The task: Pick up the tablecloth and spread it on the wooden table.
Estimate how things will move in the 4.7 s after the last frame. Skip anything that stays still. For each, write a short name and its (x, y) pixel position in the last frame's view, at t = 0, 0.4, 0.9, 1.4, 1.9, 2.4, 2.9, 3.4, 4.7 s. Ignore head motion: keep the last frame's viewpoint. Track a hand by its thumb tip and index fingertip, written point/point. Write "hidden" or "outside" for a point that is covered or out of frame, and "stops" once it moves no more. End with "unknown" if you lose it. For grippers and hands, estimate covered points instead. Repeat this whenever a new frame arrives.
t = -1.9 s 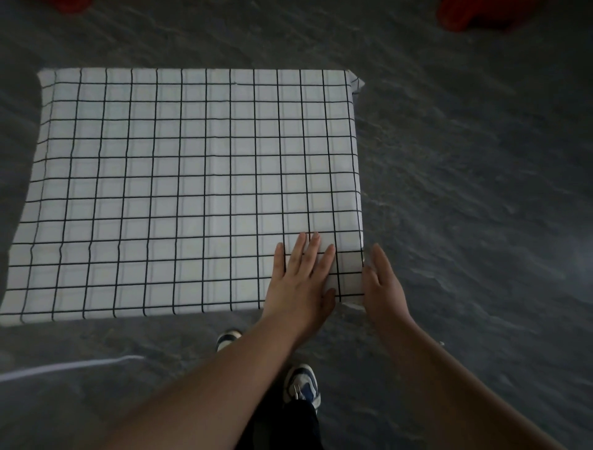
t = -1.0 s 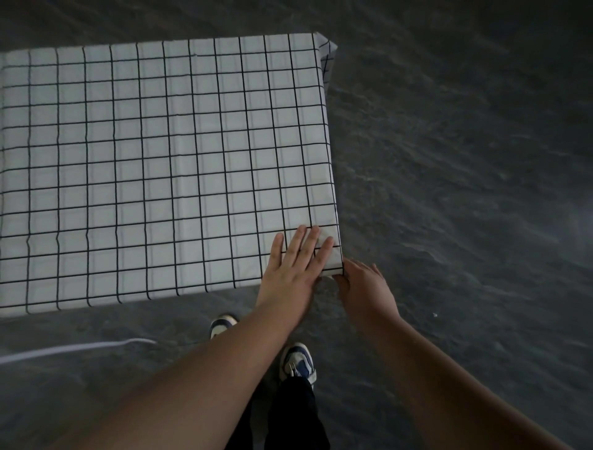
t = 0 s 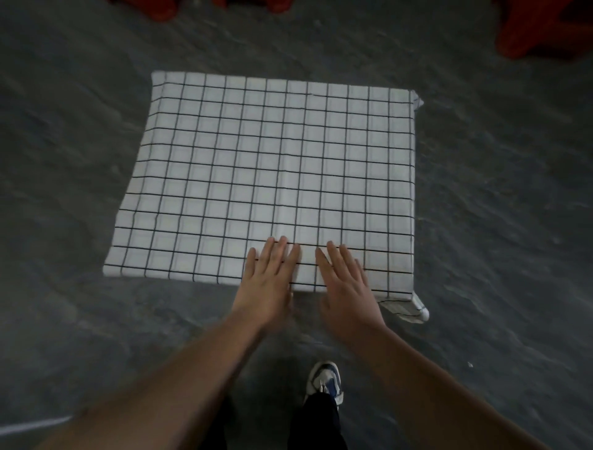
left hand: (290, 286)/(294, 240) (214, 281)/(209, 241) (208, 282)/(197, 238) (179, 283)/(167, 231) (172, 261)/(170, 203) (231, 162)/(228, 132) (240, 155)/(234, 127) (282, 119)/(274, 92) (210, 138)/(204, 102)
right hand: (328, 293)/(321, 246) (212, 281)/(224, 238) (215, 286)/(224, 242) (171, 271)/(182, 232) (186, 229)/(199, 189) (251, 164)/(269, 138) (265, 147)/(281, 126) (299, 126)/(311, 102) (268, 151)/(283, 119)

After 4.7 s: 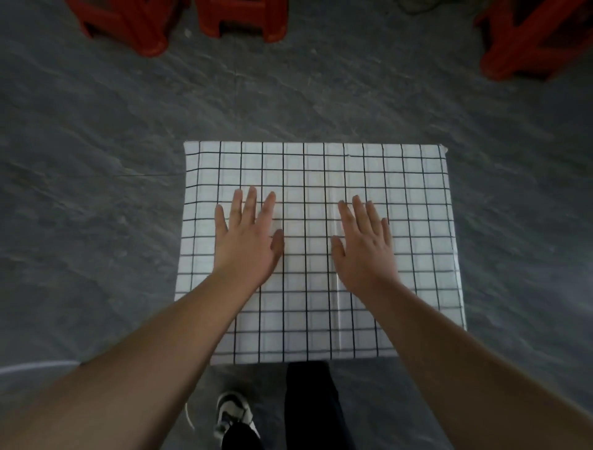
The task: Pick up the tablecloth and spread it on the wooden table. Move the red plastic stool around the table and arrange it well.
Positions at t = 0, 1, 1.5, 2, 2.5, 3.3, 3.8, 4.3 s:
red plastic stool: (533, 35) (533, 35) (533, 35) (533, 35) (533, 35) (533, 35) (533, 35) (552, 5)

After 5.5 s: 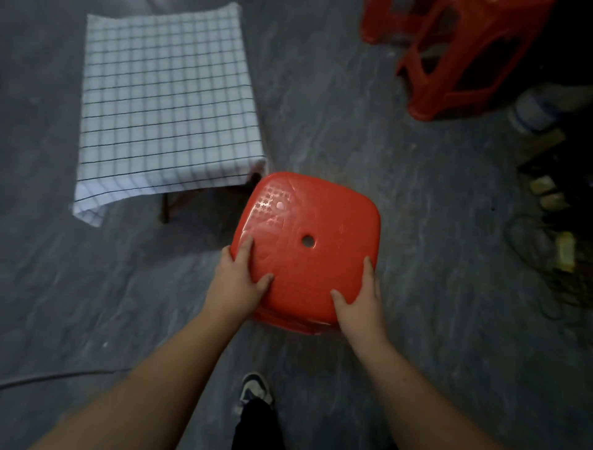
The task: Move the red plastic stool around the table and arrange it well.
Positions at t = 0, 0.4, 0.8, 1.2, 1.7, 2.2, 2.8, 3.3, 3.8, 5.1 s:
red plastic stool: (308, 247) (223, 258) (205, 265) (195, 267) stops
red plastic stool: (473, 54) (473, 54) (473, 54) (473, 54) (473, 54) (473, 54) (473, 54) (473, 54) (471, 44) (336, 77)
left hand: (273, 273)/(247, 229) (175, 297)/(141, 270) (160, 311)/(126, 289) (107, 274)/(79, 243) (315, 116)/(300, 45) outside outside outside outside (351, 60)/(324, 65)
right hand: (332, 290)/(368, 255) (235, 284)/(254, 243) (213, 292)/(226, 251) (203, 256)/(217, 214) (532, 118)/(573, 35) outside outside outside outside (359, 30)/(343, 12)

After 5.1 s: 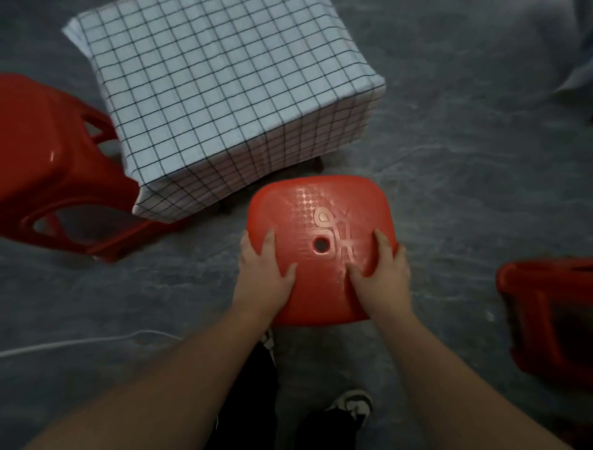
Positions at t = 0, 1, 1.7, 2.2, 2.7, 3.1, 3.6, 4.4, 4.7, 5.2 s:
red plastic stool: (321, 248) (315, 230) stops
red plastic stool: (549, 317) (549, 317) (549, 317) (549, 317) (536, 336) (540, 343) (562, 263) (459, 87) (431, 59) (396, 30)
left hand: (295, 262)/(268, 224) (383, 245)/(358, 203) outside outside outside outside outside outside outside outside
right hand: (351, 261)/(379, 229) (442, 248)/(459, 209) outside outside outside outside outside outside outside outside

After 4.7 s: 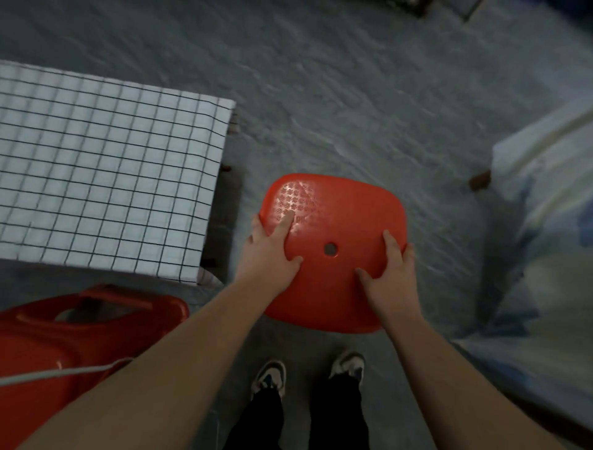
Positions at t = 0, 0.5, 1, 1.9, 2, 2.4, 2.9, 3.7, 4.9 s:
red plastic stool: (331, 251) (319, 202) (319, 208) (307, 209) (307, 209) (307, 209) (307, 209) (307, 209) (330, 209)
left hand: (301, 256)/(290, 208) (293, 185)/(283, 143) (294, 192)/(284, 154) (277, 185)/(264, 156) (268, 180)/(247, 151) (203, 233)/(161, 197) (186, 372)/(127, 337) (293, 209)/(259, 220) (322, 220)/(286, 234)
right hand: (356, 269)/(386, 231) (344, 193)/(362, 160) (341, 197)/(355, 168) (343, 187)/(352, 162) (342, 175)/(347, 148) (319, 177)/(306, 131) (297, 226)/(261, 176) (310, 133)/(284, 123) (332, 168)/(303, 146)

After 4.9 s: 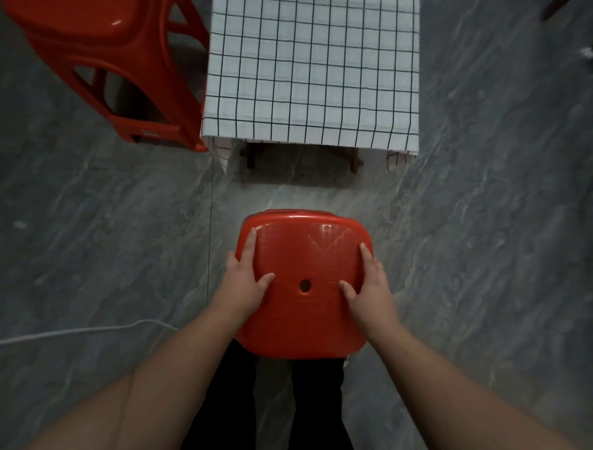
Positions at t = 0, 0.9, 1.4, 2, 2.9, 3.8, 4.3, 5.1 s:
red plastic stool: (116, 60) (116, 60) (116, 60) (116, 60) (116, 60) (116, 60) (116, 60) (132, 43)
left hand: (274, 269)/(248, 225) (276, 270)/(252, 225) (261, 260)/(237, 221) unknown

